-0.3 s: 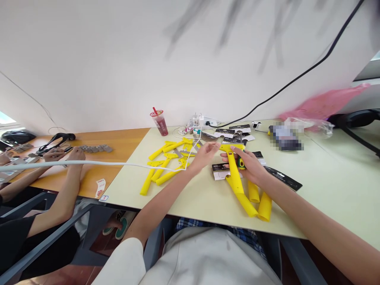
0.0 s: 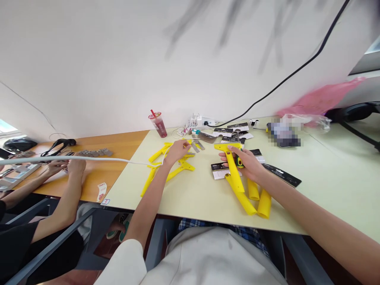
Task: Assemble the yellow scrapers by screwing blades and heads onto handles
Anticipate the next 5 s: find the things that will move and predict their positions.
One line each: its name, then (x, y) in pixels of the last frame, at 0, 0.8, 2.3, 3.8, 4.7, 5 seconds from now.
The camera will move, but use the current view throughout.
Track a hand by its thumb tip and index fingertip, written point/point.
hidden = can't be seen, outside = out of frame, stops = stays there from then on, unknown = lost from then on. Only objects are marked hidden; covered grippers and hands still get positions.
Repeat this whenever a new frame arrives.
yellow scraper handle: (232, 166) (232, 170) (231, 171) (231, 171) (230, 171) (231, 174)
yellow and black screwdriver: (239, 158) (237, 161) (236, 162) (236, 162) (235, 163) (234, 165)
left hand: (192, 146)/(190, 148) (184, 151)/(185, 151) (184, 153)/(184, 153) (184, 152)/(184, 152) (192, 146)/(193, 148) (211, 153)/(210, 156)
right hand: (226, 147)/(229, 149) (225, 151)/(227, 155) (223, 152)/(223, 154) (223, 152)/(223, 154) (223, 153)/(222, 155) (218, 156)/(221, 157)

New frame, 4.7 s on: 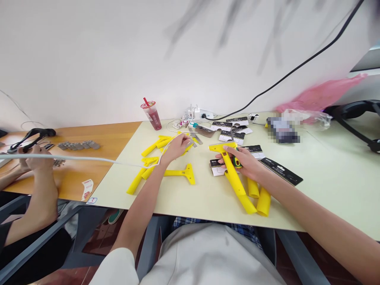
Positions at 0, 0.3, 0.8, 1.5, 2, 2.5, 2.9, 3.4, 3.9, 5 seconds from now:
yellow scraper handle: (230, 167) (230, 170) (231, 171) (230, 172) (230, 174) (230, 176) stops
yellow and black screwdriver: (235, 159) (234, 162) (233, 162) (233, 163) (231, 164) (228, 163) stops
left hand: (189, 140)/(190, 142) (210, 148)/(209, 151) (212, 150)/(212, 155) (211, 152)/(211, 155) (219, 149)/(215, 151) (223, 151)/(219, 154) (224, 151)/(217, 152) (224, 153)/(217, 151) (222, 151)/(218, 151) (220, 154)/(217, 156)
right hand: (222, 148)/(221, 150) (218, 152)/(220, 153) (218, 152)/(219, 154) (217, 152)/(220, 155) (215, 158)/(216, 158) (214, 162)/(215, 162) (213, 164)/(214, 161) (214, 163)/(215, 161) stops

